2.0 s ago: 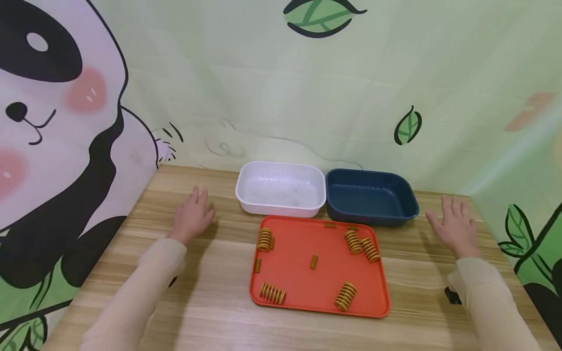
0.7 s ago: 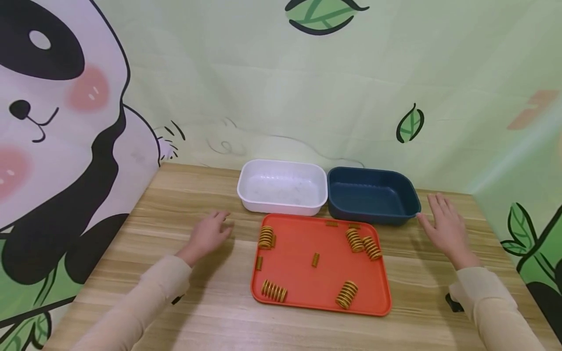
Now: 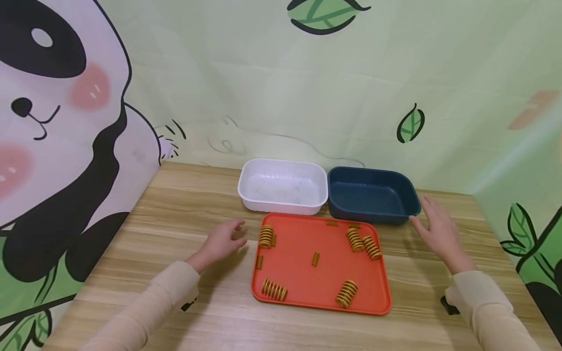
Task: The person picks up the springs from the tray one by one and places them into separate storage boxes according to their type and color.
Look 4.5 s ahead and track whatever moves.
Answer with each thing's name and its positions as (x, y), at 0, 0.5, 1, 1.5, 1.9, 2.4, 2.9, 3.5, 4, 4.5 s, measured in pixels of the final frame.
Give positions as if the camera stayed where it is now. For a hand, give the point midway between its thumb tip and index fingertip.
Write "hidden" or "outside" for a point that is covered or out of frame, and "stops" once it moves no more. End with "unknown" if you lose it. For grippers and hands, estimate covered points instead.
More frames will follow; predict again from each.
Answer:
left hand: (246, 226) (252, 232) (258, 234) stops
right hand: (400, 203) (390, 208) (383, 213) (375, 217) (371, 221) (365, 223) (361, 225) (359, 227) (359, 232) (359, 235)

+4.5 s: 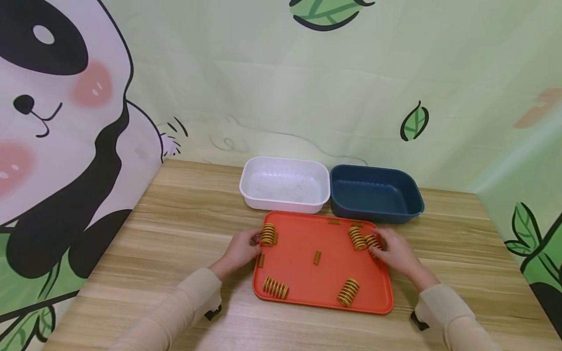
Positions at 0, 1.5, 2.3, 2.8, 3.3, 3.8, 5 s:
large yellow spring: (372, 246) (374, 246) (374, 240) (375, 231) (375, 217) (374, 207) (374, 198)
right hand: (361, 234) (360, 237) (361, 235) (363, 227) (363, 214) (363, 205) (361, 196)

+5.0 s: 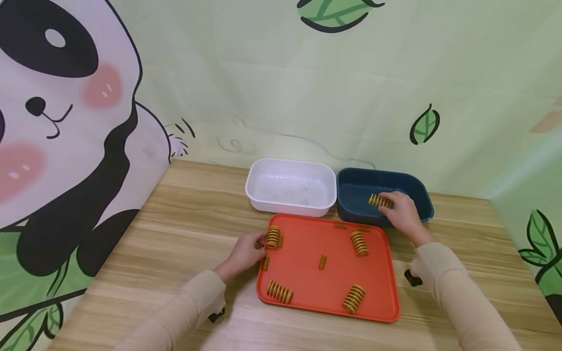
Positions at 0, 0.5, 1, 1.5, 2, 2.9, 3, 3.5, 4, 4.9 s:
large yellow spring: (381, 202) (378, 200) (371, 196) (367, 196) (364, 198) (362, 201) (356, 210) stops
right hand: (368, 200) (365, 198) (359, 195) (356, 194) (355, 197) (356, 197) (357, 196) (357, 193) (358, 191) (359, 203)

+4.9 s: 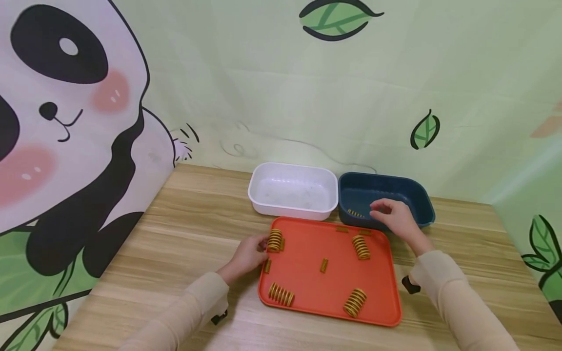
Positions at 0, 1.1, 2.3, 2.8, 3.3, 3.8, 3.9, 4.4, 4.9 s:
small yellow spring: (364, 233) (364, 233) (366, 234) (366, 236) (366, 235) (363, 232) (362, 231) (359, 223) (353, 213)
right hand: (361, 207) (358, 226) (354, 232) (357, 233) (359, 231) (356, 229) (356, 228) (352, 220) (346, 212)

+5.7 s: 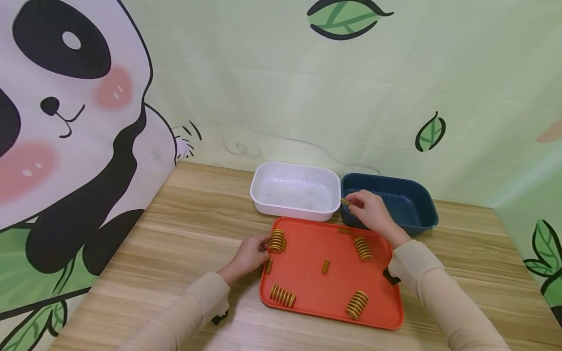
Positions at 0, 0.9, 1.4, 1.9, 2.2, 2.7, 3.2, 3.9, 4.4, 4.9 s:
small yellow spring: (346, 202) (335, 196) (330, 196) (323, 196) (318, 195) (311, 197) (306, 197) stops
right hand: (339, 201) (328, 197) (324, 196) (318, 196) (313, 194) (307, 196) (302, 195) stops

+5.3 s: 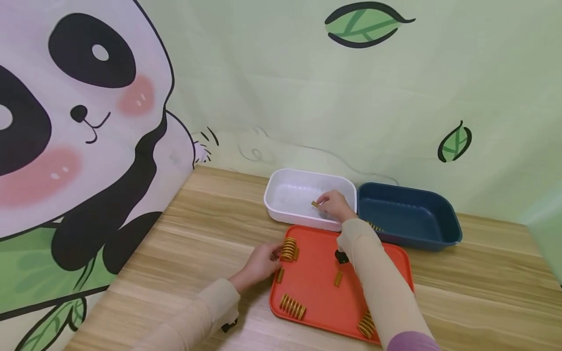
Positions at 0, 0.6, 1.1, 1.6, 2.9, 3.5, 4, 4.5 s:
right hand: (312, 204) (313, 204) (313, 199) (316, 199) (328, 207) (337, 222) (343, 230) (345, 237)

